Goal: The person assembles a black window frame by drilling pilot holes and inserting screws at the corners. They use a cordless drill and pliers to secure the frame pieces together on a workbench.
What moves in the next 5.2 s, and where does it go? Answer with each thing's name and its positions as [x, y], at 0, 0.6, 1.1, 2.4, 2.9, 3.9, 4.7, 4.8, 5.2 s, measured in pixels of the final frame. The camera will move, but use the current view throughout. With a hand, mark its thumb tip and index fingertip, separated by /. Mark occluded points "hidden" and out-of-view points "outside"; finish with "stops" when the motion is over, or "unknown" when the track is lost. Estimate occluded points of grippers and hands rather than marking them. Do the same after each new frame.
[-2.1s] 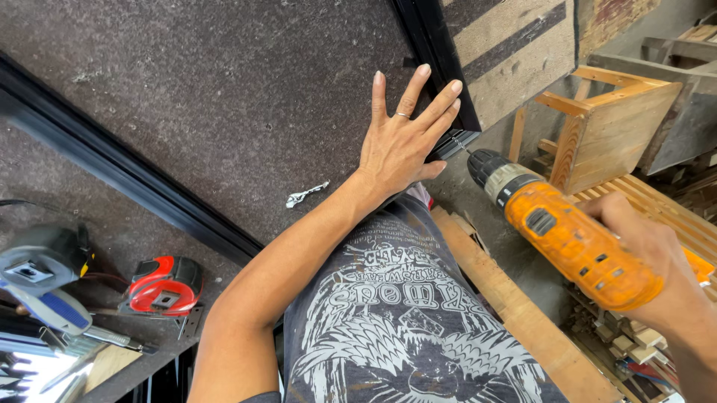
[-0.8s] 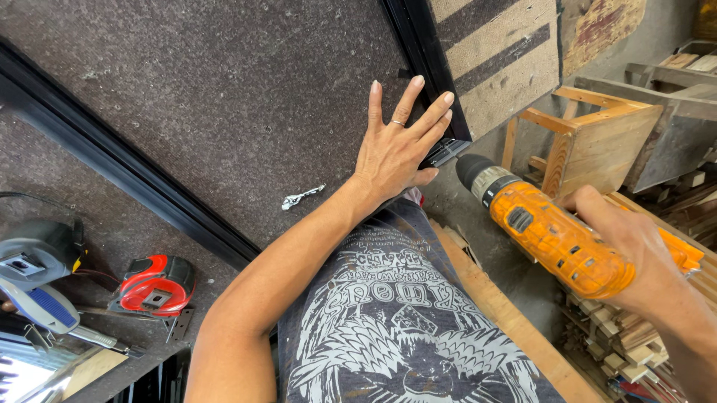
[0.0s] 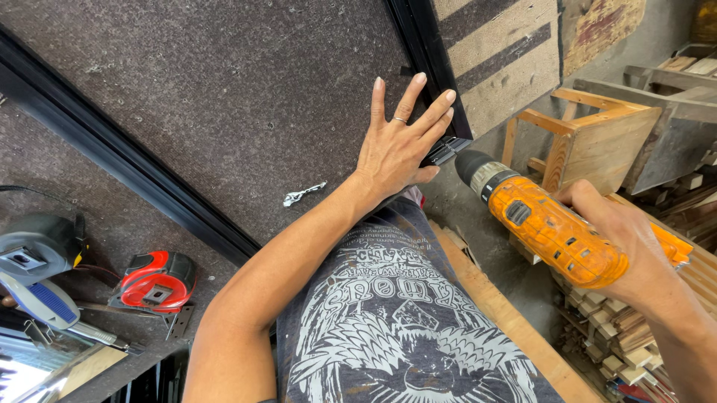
orange cordless drill: [546, 224] [583, 246] [588, 211] [577, 214] [555, 210] [475, 167] outside stops
small metal rivet: hidden hidden hidden hidden hidden hidden outside outside [502, 41]
left hand: [434, 176]/[450, 114] [432, 176]/[453, 113] [434, 177]/[453, 115] [435, 178]/[455, 115] [433, 175]/[454, 112] [400, 195]/[421, 146] [394, 210]/[424, 160] [399, 213]/[428, 163] [406, 203]/[434, 155]
right hand: [545, 245]/[561, 210] [578, 268]/[594, 221] [578, 243]/[593, 213] [582, 235]/[594, 197] [564, 235]/[580, 199] [470, 277]/[553, 255] outside outside outside

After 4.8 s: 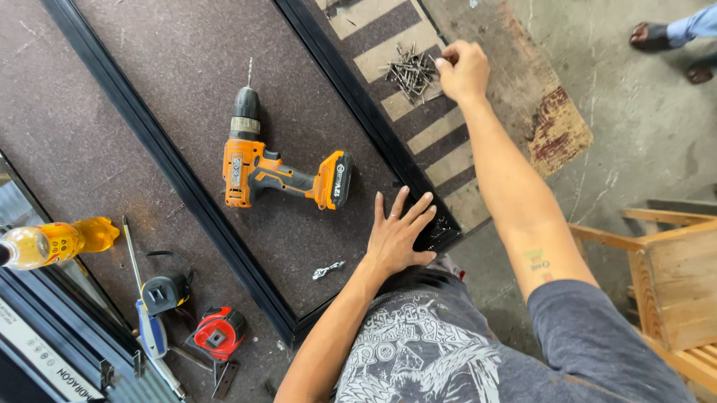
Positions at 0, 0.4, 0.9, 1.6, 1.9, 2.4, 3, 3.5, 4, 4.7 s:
teal-handled rivet pliers: hidden hidden hidden hidden hidden hidden hidden outside outside [503, 144]
small metal rivet: [437, 59] [445, 122] [455, 205] [451, 209] [451, 208] [446, 198] [445, 198] hidden hidden hidden
left hand: [430, 260]/[433, 209] [436, 251]/[435, 202] [441, 245]/[436, 193] [439, 243]/[437, 191] [438, 242]/[438, 191] [433, 234]/[435, 182] [429, 235]/[432, 185] [398, 236]/[398, 186] [394, 247]/[394, 198] [417, 233]/[414, 187]
right hand: [441, 57]/[445, 52] [464, 83]/[464, 86] [454, 204]/[456, 201] [448, 203]/[452, 202] [450, 203]/[450, 202] [449, 195]/[443, 193] [449, 205]/[449, 187] [361, 9]/[362, 8] outside [561, 156]/[530, 94]

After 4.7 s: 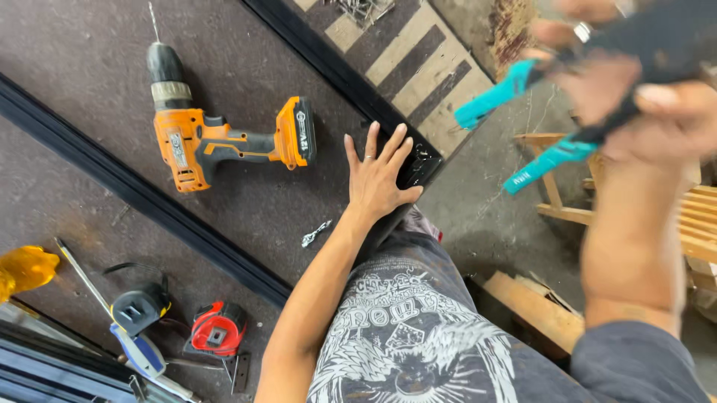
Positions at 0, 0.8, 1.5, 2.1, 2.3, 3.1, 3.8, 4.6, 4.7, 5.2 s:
teal-handled rivet pliers: [599, 95] [479, 212] [468, 184] [443, 154] [449, 157] [420, 145] [410, 148] [437, 162] [412, 154] [416, 157]
left hand: [417, 198]/[408, 146] [417, 203]/[407, 148] [416, 200]/[410, 146] [413, 191]/[408, 138] [414, 187]/[407, 134] [412, 190]/[407, 135] [411, 184]/[407, 134] stops
right hand: [654, 102]/[597, 15] [463, 197]/[467, 155] [462, 189]/[461, 151] [452, 170]/[467, 141] [456, 175]/[467, 147] [433, 163]/[429, 134] [424, 166]/[414, 144] [433, 169]/[424, 152] [430, 170]/[419, 153] [437, 170]/[426, 151]

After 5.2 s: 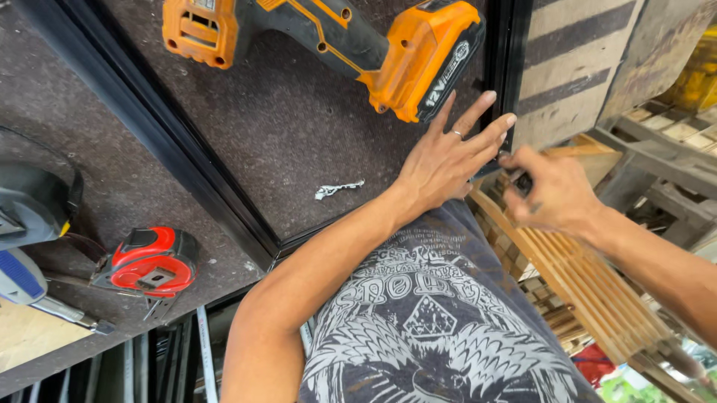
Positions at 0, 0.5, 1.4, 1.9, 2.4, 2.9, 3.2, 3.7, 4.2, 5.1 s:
teal-handled rivet pliers: [522, 182] [523, 175] [530, 224] [504, 222] [502, 215] [517, 222] [497, 209] [504, 214] [493, 218] [500, 227]
left hand: [464, 183]/[496, 145] [462, 185]/[494, 147] [455, 189]/[495, 139] [492, 179]/[509, 191] [494, 181]/[514, 192] [494, 183]/[513, 187] [490, 184]/[507, 191] [489, 181]/[511, 187] [485, 178]/[504, 188] [478, 181]/[499, 185]
right hand: [515, 193]/[510, 163] [511, 191]/[503, 167] [504, 166]/[508, 155] [537, 123]/[527, 121] [489, 277]/[477, 248] [522, 306]/[514, 241] [465, 273]/[463, 246] [493, 285]/[490, 235] [478, 289]/[468, 239] [508, 309]/[508, 255]

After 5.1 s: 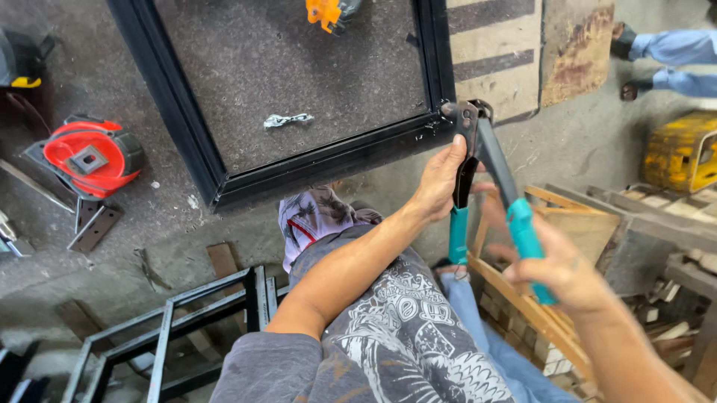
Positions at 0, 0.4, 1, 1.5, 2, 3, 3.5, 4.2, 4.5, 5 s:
teal-handled rivet pliers: [482, 185] [470, 185] [541, 231] [550, 171] [540, 25] [544, 40] [575, 77] [547, 158] [542, 159] [521, 171]
small metal rivet: hidden hidden hidden hidden hidden hidden outside [556, 65] [552, 67] [535, 81]
left hand: [455, 141]/[480, 150] [462, 137]/[482, 154] [527, 203]/[539, 207] [489, 189]/[488, 147] [415, 96]/[422, 55] outside outside [530, 64]/[550, 51] [529, 66]/[549, 53] [531, 79]/[531, 47]
right hand: [498, 272]/[494, 214] [447, 247]/[448, 234] [551, 308]/[550, 284] [551, 204]/[557, 174] [509, 41]/[527, 15] [503, 56]/[536, 47] [566, 108]/[574, 103] [566, 166]/[544, 152] [561, 170]/[538, 157] [510, 196]/[521, 169]

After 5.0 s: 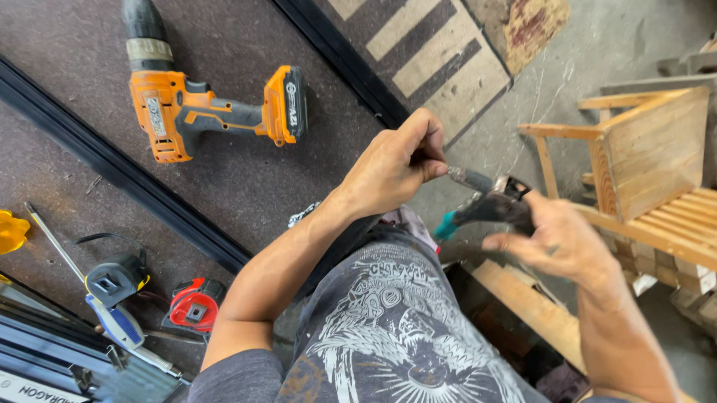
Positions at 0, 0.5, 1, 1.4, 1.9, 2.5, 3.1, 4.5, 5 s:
teal-handled rivet pliers: [495, 210] [490, 184] [478, 181] [475, 173] [460, 166] [450, 166] [458, 209] hidden hidden
small metal rivet: [448, 170] [452, 135] [429, 145] [429, 141] hidden hidden hidden hidden hidden
left hand: [447, 166]/[432, 146] [452, 133]/[444, 121] [411, 168]/[423, 89] [410, 164]/[426, 96] [411, 158]/[424, 93] [407, 130]/[422, 95] [403, 151]/[418, 95] [395, 179]/[413, 155] [393, 210]/[409, 157]
right hand: [488, 240]/[497, 205] [477, 190]/[503, 159] [460, 180]/[477, 147] [458, 178]/[478, 148] [455, 175]/[470, 145] [451, 176]/[455, 144] [473, 276]/[454, 213] unknown

